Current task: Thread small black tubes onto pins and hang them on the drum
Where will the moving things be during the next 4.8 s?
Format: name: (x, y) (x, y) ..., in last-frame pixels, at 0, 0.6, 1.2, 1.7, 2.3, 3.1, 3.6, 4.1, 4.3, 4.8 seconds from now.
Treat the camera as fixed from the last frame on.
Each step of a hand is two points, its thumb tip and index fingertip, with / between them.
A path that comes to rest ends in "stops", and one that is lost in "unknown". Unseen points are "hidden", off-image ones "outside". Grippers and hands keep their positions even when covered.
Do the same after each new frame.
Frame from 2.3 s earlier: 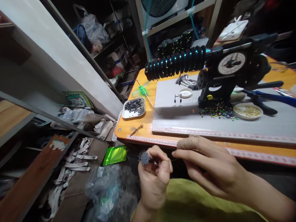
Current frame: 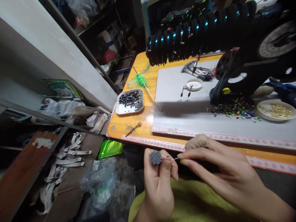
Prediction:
bundle of grey rubber stoppers on wires: (156, 158) (162, 166) (149, 169) (156, 160) (137, 174) (120, 105) (116, 104) (134, 155) (137, 157) (141, 155)
small black tube: hidden hidden hidden hidden hidden hidden hidden (167, 154) (170, 158) (172, 160)
left hand: (164, 155)/(167, 163) (168, 161)/(173, 169) (159, 163)/(165, 171) (191, 161)/(186, 149) (161, 166)/(166, 172) (125, 106)/(127, 107) (121, 107)/(122, 106) (169, 153)/(163, 151) (172, 157)/(166, 156) (172, 157)/(168, 156)
right hand: (186, 157)/(179, 159) (193, 162)/(184, 165) (194, 157)/(189, 164) (198, 152)/(195, 156) (198, 153)/(178, 151) unknown

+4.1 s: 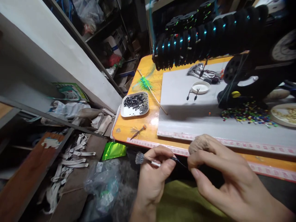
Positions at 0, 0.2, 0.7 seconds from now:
bundle of grey rubber stoppers on wires: (141, 159) (144, 162) (148, 160)
small black tube: (175, 159) (178, 164) (180, 166)
left hand: (177, 159)/(170, 156) (181, 163)/(174, 161) (181, 163)/(176, 162)
right hand: (191, 165)/(195, 174) (195, 169)/(200, 179) (198, 175)/(200, 183)

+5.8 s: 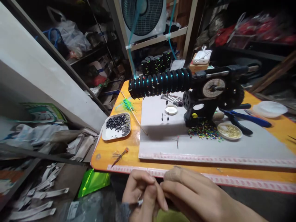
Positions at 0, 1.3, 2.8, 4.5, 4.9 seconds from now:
bundle of grey rubber stoppers on wires: (134, 206) (144, 182) (122, 176) (161, 145) (167, 134)
left hand: (151, 175)/(152, 178) (153, 179)/(156, 184) (136, 170)/(131, 172) (178, 133)/(177, 127) (191, 125)/(184, 127)
right hand: (170, 191)/(160, 196) (166, 176)/(161, 182) (177, 169)/(174, 174) (192, 171)/(201, 190) (200, 191)/(196, 198)

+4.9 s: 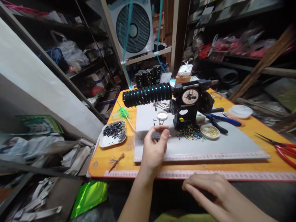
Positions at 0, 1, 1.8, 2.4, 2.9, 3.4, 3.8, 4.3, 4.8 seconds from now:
bundle of grey rubber stoppers on wires: (156, 136) (141, 161) (110, 165) (109, 166) (150, 157) (141, 164) (139, 167) (141, 164) (143, 166)
bundle of orange stoppers on wires: (117, 162) (117, 162) (119, 156) (120, 157) (160, 148) (150, 154) (149, 158) (152, 156) (153, 155)
left hand: (173, 128)/(170, 130) (160, 156)/(162, 166) (119, 156)/(121, 152) (120, 156)/(123, 160) (161, 145)/(159, 150) (152, 152)/(156, 160) (150, 155)/(152, 167) (155, 155)/(154, 161) (151, 149)/(154, 156)

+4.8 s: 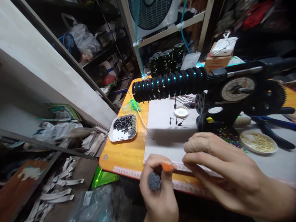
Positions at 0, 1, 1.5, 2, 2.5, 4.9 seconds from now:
bundle of grey rubber stoppers on wires: (154, 182) (155, 160) (177, 159) (154, 156) (155, 156) (120, 130)
bundle of orange stoppers on wires: (167, 168) (126, 159) stops
left hand: (165, 161)/(169, 169) (158, 160)/(167, 165) (183, 157)/(189, 161) (162, 156)/(168, 166) (164, 157)/(169, 165) (126, 129)/(124, 128)
right hand: (194, 162)/(186, 167) (188, 154)/(183, 160) (186, 153)/(185, 158) (188, 150)/(182, 156) (187, 155)/(181, 159) unknown

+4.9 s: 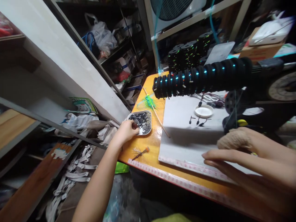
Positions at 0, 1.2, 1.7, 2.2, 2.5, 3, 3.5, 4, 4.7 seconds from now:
bundle of grey rubber stoppers on wires: (135, 125) (137, 122) (140, 122) (134, 116) (159, 146) (164, 160) stops
small brass swivel: hidden hidden hidden hidden (184, 151) (195, 160) stops
left hand: (141, 125)/(138, 124) (144, 124)/(142, 122) (146, 125)/(143, 125) (144, 123)/(145, 122) (184, 148)/(180, 148) (195, 160)/(189, 161) (195, 162)/(191, 163) stops

